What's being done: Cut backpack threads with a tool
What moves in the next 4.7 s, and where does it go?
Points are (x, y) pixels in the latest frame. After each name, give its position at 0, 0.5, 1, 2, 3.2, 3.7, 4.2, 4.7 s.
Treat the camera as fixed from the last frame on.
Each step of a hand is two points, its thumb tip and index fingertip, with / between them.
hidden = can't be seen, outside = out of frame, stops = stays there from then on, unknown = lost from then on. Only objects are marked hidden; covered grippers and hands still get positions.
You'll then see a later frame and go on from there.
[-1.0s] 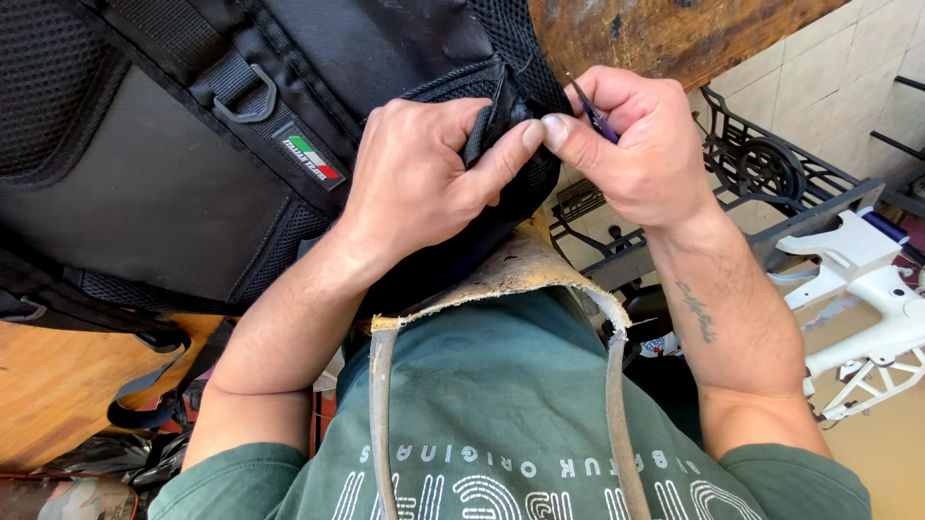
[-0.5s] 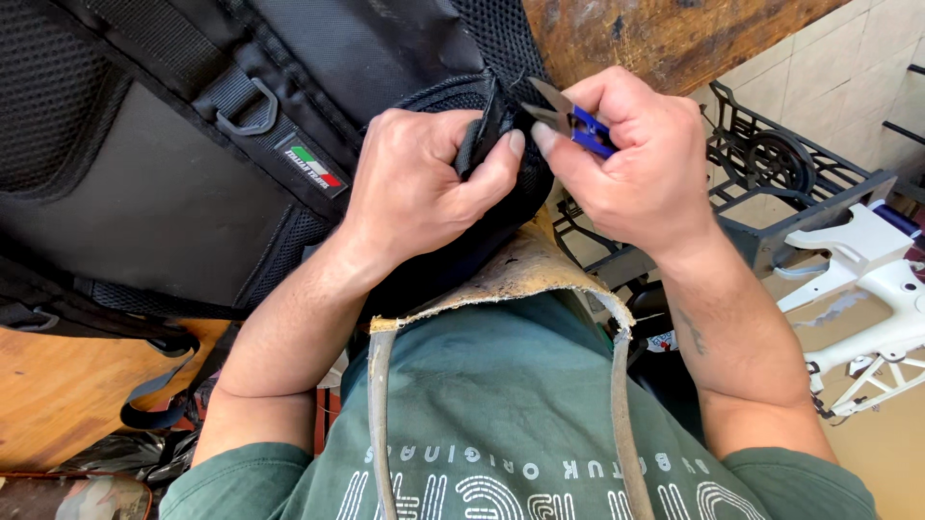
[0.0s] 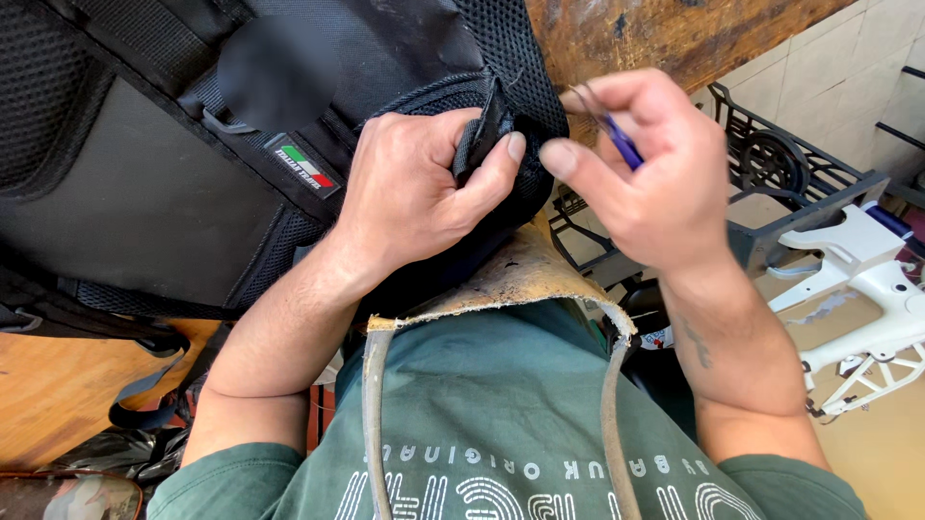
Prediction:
blue thread snips: (613, 133) (564, 91) (570, 91) (561, 147) (585, 104) (579, 89) (568, 99) (554, 74)
black backpack: (264, 156) (254, 164) (255, 162) (261, 166) (263, 173) (264, 170) (247, 176) (253, 160)
left hand: (513, 139)/(443, 178) (512, 136)/(452, 173) (515, 138)/(454, 173) (517, 149)/(468, 174) (521, 160)/(472, 180) (514, 158)/(449, 187) (531, 125)/(465, 155) (491, 122)/(446, 156)
right hand: (557, 143)/(593, 105) (536, 95)/(551, 89) (528, 87)/(545, 86) (550, 153)/(581, 133) (537, 118)/(562, 101) (544, 85)/(563, 90) (520, 106)/(541, 91) (534, 63)/(551, 82)

